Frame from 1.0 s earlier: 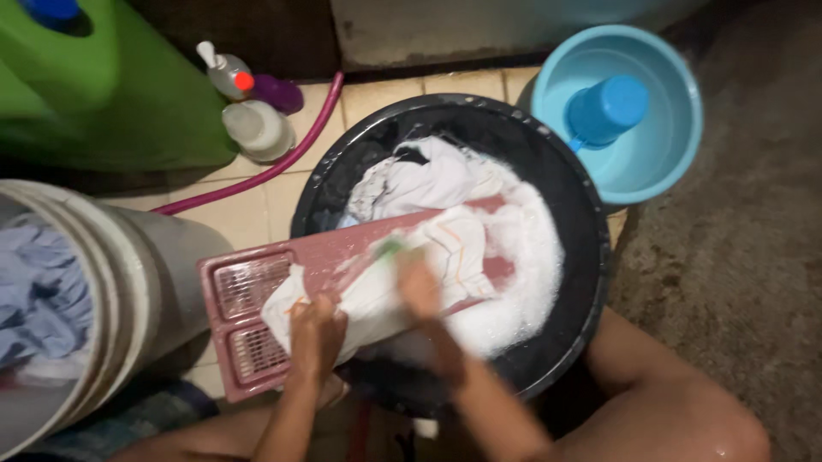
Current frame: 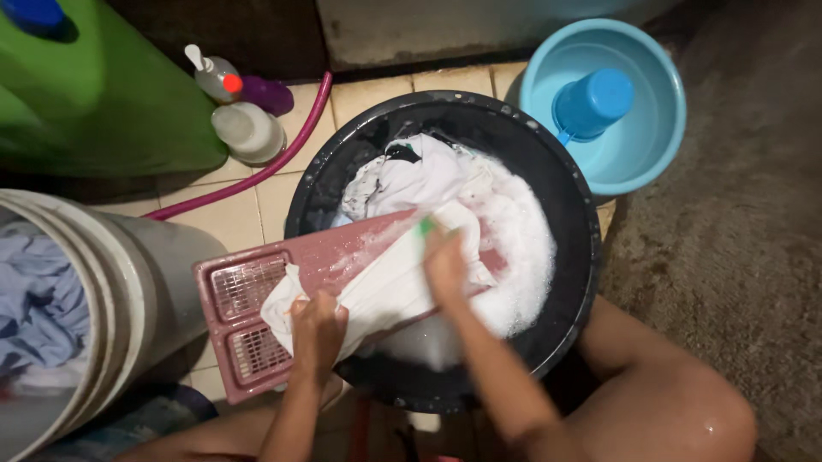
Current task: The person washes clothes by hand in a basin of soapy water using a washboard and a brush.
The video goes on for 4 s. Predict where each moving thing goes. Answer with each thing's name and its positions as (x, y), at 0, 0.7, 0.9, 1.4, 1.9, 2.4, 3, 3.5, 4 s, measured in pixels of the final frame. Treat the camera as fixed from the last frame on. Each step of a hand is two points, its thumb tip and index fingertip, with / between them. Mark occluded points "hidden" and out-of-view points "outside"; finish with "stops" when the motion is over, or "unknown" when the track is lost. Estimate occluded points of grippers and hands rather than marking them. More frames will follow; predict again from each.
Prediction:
green scrub brush: (428, 228) (529, 220) stops
small white cloth with orange stitching: (383, 285) (419, 300) (428, 332) (423, 339) (429, 349) (462, 327) (442, 319) (464, 301) (466, 303)
left hand: (338, 310)/(335, 299) (427, 371)/(419, 362) (431, 366)/(427, 355) (409, 301)/(406, 284) (415, 360)/(423, 331) (422, 317)/(422, 299) (415, 286)/(423, 277) (482, 287)/(481, 266) (504, 303)/(498, 298)
right hand: (432, 234)/(436, 228) (460, 279)/(468, 277) (453, 321)/(453, 326) (426, 297)/(425, 298) (438, 309)/(435, 305) (532, 334)/(519, 330) (469, 314)/(442, 306) (465, 334)/(443, 316) (431, 316)/(435, 318)

